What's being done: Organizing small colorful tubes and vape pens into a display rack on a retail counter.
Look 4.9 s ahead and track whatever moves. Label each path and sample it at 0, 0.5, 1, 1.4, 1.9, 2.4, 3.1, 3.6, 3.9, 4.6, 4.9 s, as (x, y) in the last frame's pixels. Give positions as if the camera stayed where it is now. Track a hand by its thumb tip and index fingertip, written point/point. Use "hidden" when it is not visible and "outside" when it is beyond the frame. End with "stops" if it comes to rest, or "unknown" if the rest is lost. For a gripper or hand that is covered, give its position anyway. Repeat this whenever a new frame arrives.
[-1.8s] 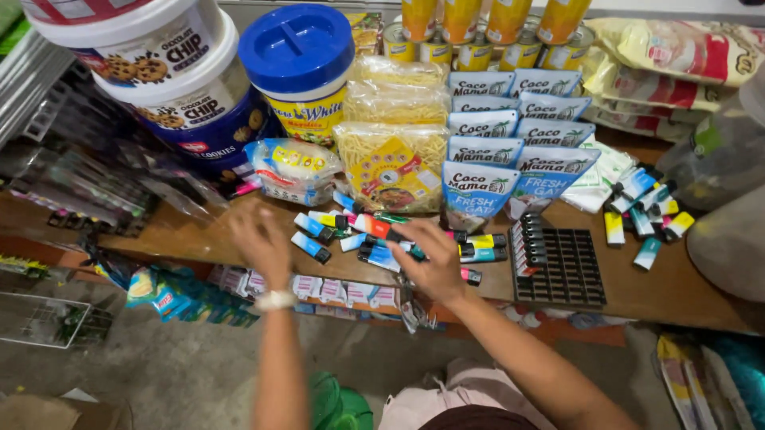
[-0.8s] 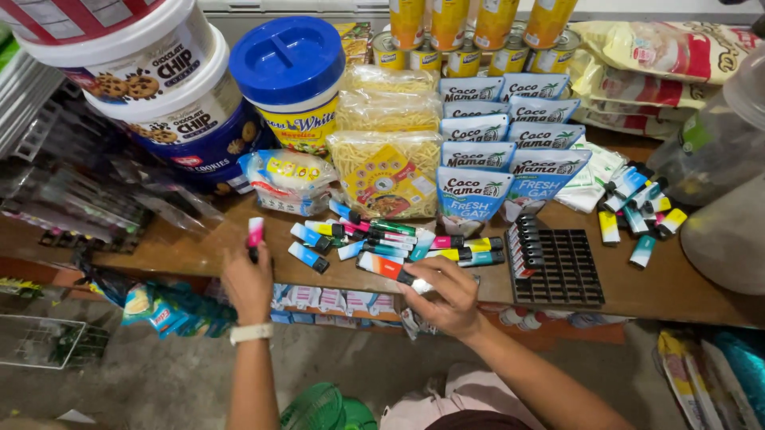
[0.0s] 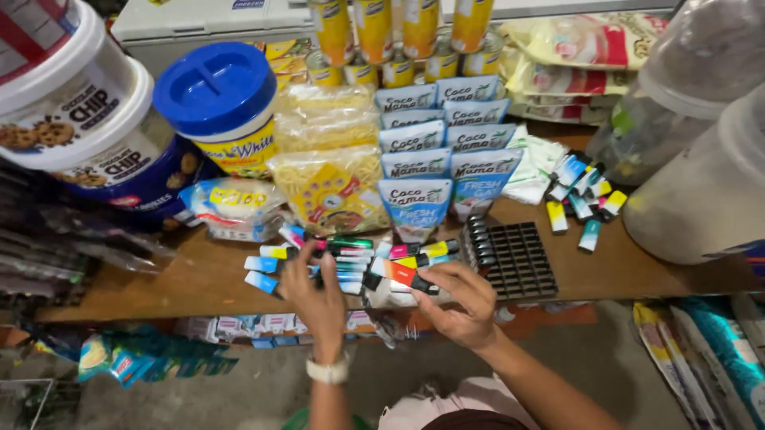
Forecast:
orange and white lighter: (403, 276) (476, 269) (480, 273) (481, 279) (479, 282) (477, 282) (477, 282) (477, 282) (477, 282) hidden hidden
pink and white lighter: (317, 268) (418, 284) (418, 284) (418, 284) (418, 284) (418, 284) (418, 284) (424, 288) (426, 301) (503, 224) (488, 223)
left hand: (330, 255)/(313, 243) (476, 281)/(476, 271) (457, 285)/(450, 241) (474, 295)/(460, 240) (485, 299)/(454, 243) (492, 300)/(454, 242) (416, 338)/(430, 310) (426, 309)/(414, 282) (421, 311)/(418, 290) (497, 265)/(469, 225) (476, 241)/(458, 208)
right hand: (417, 292)/(426, 271) (492, 278)/(495, 252) (499, 276)/(502, 264) (494, 284)/(489, 273) (483, 287)/(484, 264) (518, 269)/(517, 228) (542, 274)/(539, 260) (561, 257)/(560, 253) (551, 263)/(549, 259) (517, 220)/(520, 209) (496, 223)/(496, 212)

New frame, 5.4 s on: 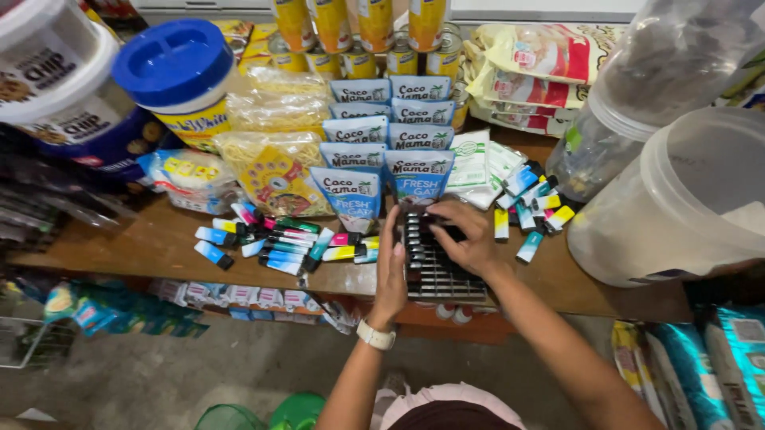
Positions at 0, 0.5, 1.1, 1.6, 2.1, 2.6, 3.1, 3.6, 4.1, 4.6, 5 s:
pink and white lighter: (344, 239) (344, 239) (345, 241) (346, 243) (440, 218) (427, 224) (425, 221) (419, 223) (412, 224) (412, 224) hidden
left hand: (397, 246)/(393, 209) (332, 255)/(328, 240) (334, 261)/(323, 238) (345, 257)/(330, 239) (393, 244)/(389, 218) (386, 243)/(397, 211) (390, 255)/(394, 214) (301, 278)/(310, 224) (250, 260)/(244, 237) (257, 256)/(239, 238) (329, 259)/(303, 246)
right hand: (433, 226)/(432, 210) (369, 260)/(360, 251) (341, 257)/(342, 244) (353, 242)/(349, 218) (456, 217)/(464, 200) (438, 231)/(438, 218) (433, 234)/(430, 219) (390, 231)/(385, 227) (278, 248)/(254, 227) (276, 243)/(264, 228) (322, 238)/(329, 215)

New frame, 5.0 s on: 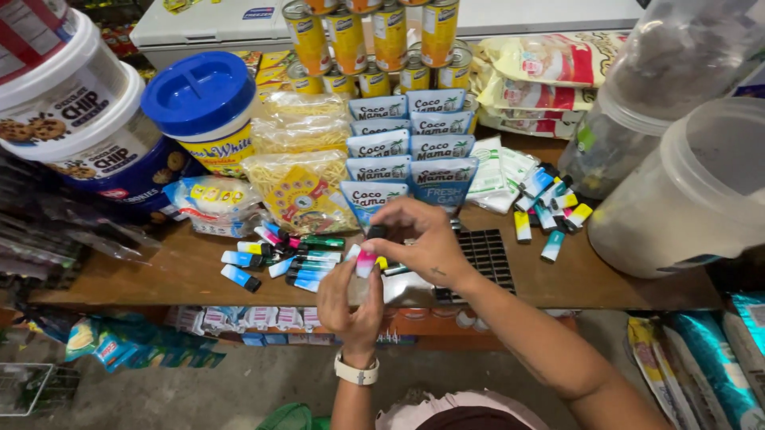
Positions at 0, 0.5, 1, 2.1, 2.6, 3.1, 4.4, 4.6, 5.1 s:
pink and white lighter: (368, 254) (441, 239) (456, 237) (453, 240) (445, 244) (445, 244) hidden hidden hidden
pink and white lighter: (269, 236) (269, 236) (269, 236) (269, 236) (269, 236) hidden (393, 267) (431, 272) (487, 296)
left hand: (372, 270)/(348, 258) (436, 253)/(437, 243) (428, 246)/(431, 211) (419, 255)/(416, 219) (286, 283)/(278, 248) (253, 254)/(252, 234) (393, 275)/(392, 260) (426, 285)/(428, 268) (467, 294)/(478, 292)
right hand: (369, 248)/(373, 226) (461, 241)/(463, 217) (469, 239)/(469, 224) (463, 246)/(461, 230) (323, 263)/(313, 250) (263, 256)/(263, 240) (404, 263)/(404, 238) (444, 275)/(442, 243) (499, 280)/(496, 265)

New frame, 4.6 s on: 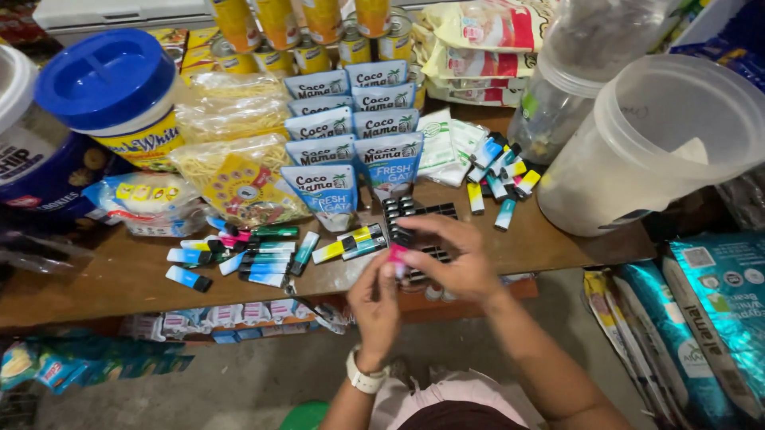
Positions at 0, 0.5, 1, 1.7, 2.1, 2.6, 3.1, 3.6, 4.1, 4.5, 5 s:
pink and white lighter: (398, 254) (455, 273) (419, 225) (413, 222) (414, 224) (414, 224) hidden hidden hidden hidden hidden
pink and white lighter: (226, 241) (226, 241) (226, 241) (226, 241) (226, 241) (226, 241) (227, 245) (228, 250) (229, 255) (305, 262) (426, 209)
left hand: (392, 268)/(394, 250) (433, 274)/(446, 270) (395, 261)/(387, 222) (401, 256)/(382, 222) (390, 274)/(371, 238) (261, 288)/(257, 271) (207, 263)/(202, 247) (214, 255)/(191, 236) (225, 262)/(199, 239) (300, 274)/(304, 262) (368, 243)/(365, 209)
right hand: (407, 257)/(403, 225) (464, 257)/(461, 242) (429, 228)/(427, 220) (426, 225)/(422, 211) (432, 234)/(424, 225) (284, 287)/(275, 277) (224, 258)/(227, 243) (236, 245)/(241, 240) (234, 244)/(234, 226) (304, 255)/(311, 242) (433, 205)/(449, 189)

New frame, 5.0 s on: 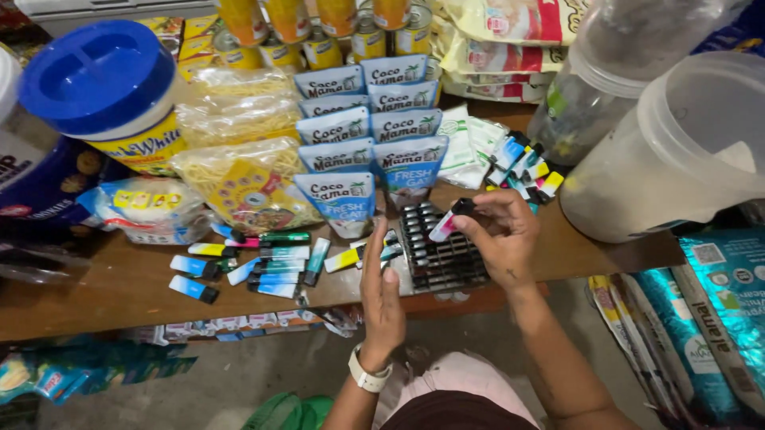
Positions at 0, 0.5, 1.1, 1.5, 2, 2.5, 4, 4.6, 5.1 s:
pink and white lighter: (449, 222) (426, 237) (430, 239) (424, 239) (424, 239) (424, 239) hidden hidden hidden
pink and white lighter: (247, 242) (247, 242) (247, 242) (247, 242) (247, 242) (244, 257) (435, 249) stops
left hand: (393, 269)/(384, 226) (408, 265)/(393, 222) (398, 282)/(377, 231) (280, 305)/(259, 264) (215, 278)/(199, 249) (233, 269)/(229, 256) (408, 272)/(401, 239) (422, 269)/(403, 220) (418, 269)/(400, 220)
right hand: (459, 220)/(477, 203) (433, 237)/(438, 223) (438, 238)/(444, 230) (306, 283)/(297, 276) (242, 272)/(247, 262) (249, 267)/(237, 244) (446, 249)/(447, 232) (444, 250)/(447, 239) (448, 249)/(449, 238)

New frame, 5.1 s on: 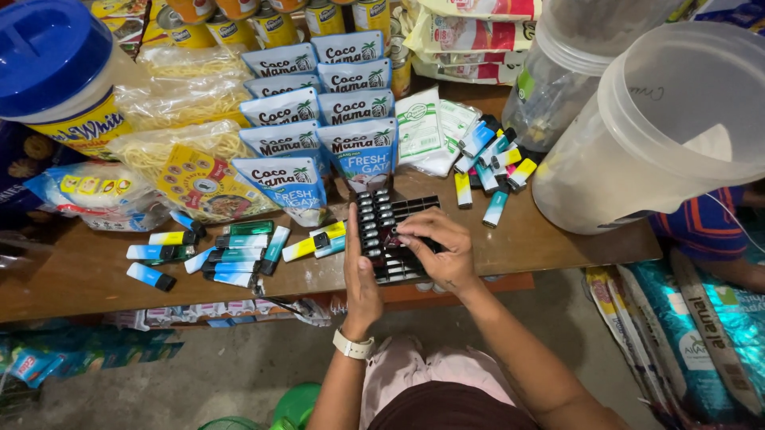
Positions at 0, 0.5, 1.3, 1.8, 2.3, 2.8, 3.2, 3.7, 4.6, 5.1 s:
pink and white lighter: (475, 179) (475, 179) (475, 179) (475, 179) (486, 183) (480, 216) (469, 219) (396, 249) (390, 255) (390, 255)
left hand: (361, 260)/(354, 208) (366, 262)/(355, 207) (416, 268)/(389, 226) (500, 238)/(479, 195) (482, 231)/(469, 189) (477, 221)/(465, 191) (467, 225)/(464, 209) (408, 277)/(352, 254) (403, 271)/(348, 249) (473, 280)/(463, 260)
right hand: (402, 239)/(401, 228) (396, 250)/(392, 232) (464, 207)/(476, 187) (483, 216)/(485, 194) (486, 199)/(491, 186) (494, 215)/(511, 202) (473, 218)/(485, 203) (409, 250)/(422, 237) (438, 224)/(444, 212) (428, 204)/(450, 163)

